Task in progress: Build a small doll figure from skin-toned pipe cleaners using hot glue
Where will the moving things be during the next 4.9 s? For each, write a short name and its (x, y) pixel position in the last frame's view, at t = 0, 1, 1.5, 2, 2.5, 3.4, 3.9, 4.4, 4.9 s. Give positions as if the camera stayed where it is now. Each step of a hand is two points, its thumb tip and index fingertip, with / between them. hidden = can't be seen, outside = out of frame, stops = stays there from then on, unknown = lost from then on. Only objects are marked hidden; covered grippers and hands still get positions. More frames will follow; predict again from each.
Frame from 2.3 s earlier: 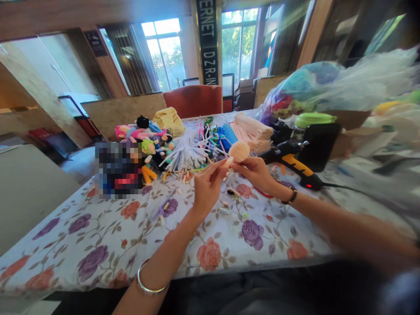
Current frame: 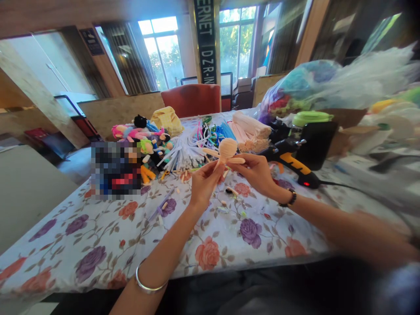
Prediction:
skin-toned pipe cleaner doll: (224, 157) (224, 159) (224, 159) (223, 160) (224, 160) (223, 160) (230, 166) (231, 167) (227, 161)
left hand: (225, 164)/(224, 162) (223, 163)/(224, 169) (228, 167)/(225, 164) (224, 165)/(226, 170) (224, 165)/(224, 170) (224, 163)/(223, 171) (227, 168)/(226, 179) (228, 168)/(226, 187) (223, 163)/(225, 170)

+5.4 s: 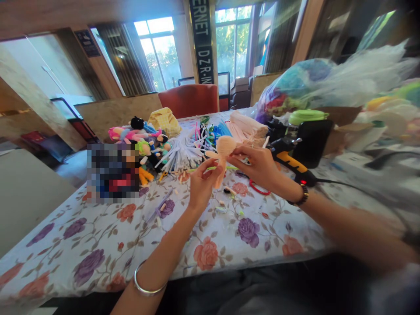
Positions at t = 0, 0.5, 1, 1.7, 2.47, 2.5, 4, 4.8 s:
left hand: (223, 167)/(218, 160) (219, 165)/(216, 159) (218, 168)/(216, 160) (219, 174)/(218, 160) (223, 167)/(227, 163) (225, 168)/(228, 163) (222, 165)/(220, 161) (222, 168)/(220, 162)
right hand: (228, 159)/(231, 160) (229, 161)/(227, 162) (231, 167)/(224, 166) (227, 164)/(231, 165) stops

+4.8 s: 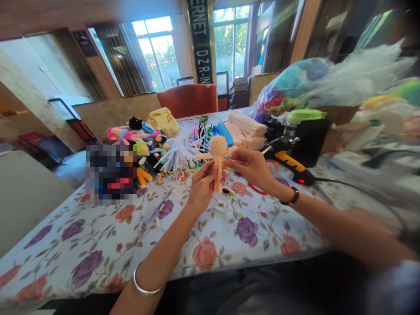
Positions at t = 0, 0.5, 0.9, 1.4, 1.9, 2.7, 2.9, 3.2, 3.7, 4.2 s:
left hand: (221, 168)/(218, 162) (220, 163)/(218, 166) (218, 162)/(219, 170) (215, 159)/(217, 170) (216, 161)/(220, 172) (219, 166)/(216, 164) (216, 164)/(217, 165) (224, 169)/(221, 164) (220, 166)/(218, 164) (218, 166)/(215, 164)
right hand: (224, 162)/(228, 164) (225, 163)/(225, 162) (224, 165)/(223, 163) (223, 165)/(223, 167) (222, 169)/(222, 158) (223, 168)/(226, 165) (224, 165)/(227, 163) (225, 164)/(227, 162) (225, 164)/(225, 162) (226, 165)/(226, 167)

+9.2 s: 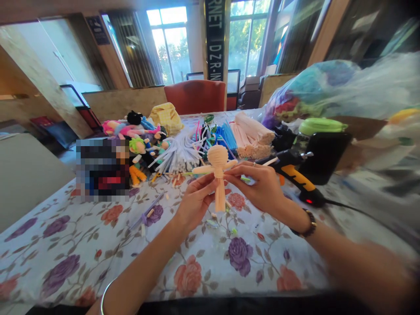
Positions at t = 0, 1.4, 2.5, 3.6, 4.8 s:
skin-toned pipe cleaner doll: (219, 171) (217, 176) (210, 173) (219, 179) (216, 170)
left hand: (221, 181)/(221, 173) (220, 179)/(221, 179) (213, 175)/(213, 174) (218, 185)/(211, 183) (218, 179)/(215, 173)
right hand: (227, 177)/(225, 179) (224, 180)/(225, 178) (224, 180)/(221, 176) (223, 187)/(217, 187) (223, 179)/(218, 177)

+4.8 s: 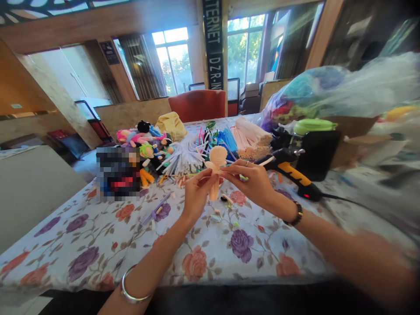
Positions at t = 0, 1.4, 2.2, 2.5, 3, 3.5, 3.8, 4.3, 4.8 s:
skin-toned pipe cleaner doll: (217, 167) (212, 166) (215, 167) (215, 166) (213, 169) (210, 172) (210, 173) (214, 172) (218, 168)
left hand: (219, 175)/(216, 171) (216, 175)/(212, 167) (217, 178)/(212, 169) (216, 177)/(213, 170) (217, 174)/(216, 171) (217, 178)/(211, 175) (217, 180)/(213, 175) (215, 177)/(211, 175) (226, 183)/(221, 168)
right hand: (223, 175)/(219, 173) (225, 173)/(220, 172) (223, 175)/(221, 174) (224, 173)/(230, 180) (222, 176)/(229, 183) (221, 177)/(221, 177) (220, 179)/(219, 177) (223, 177)/(223, 183) (225, 174)/(221, 176)

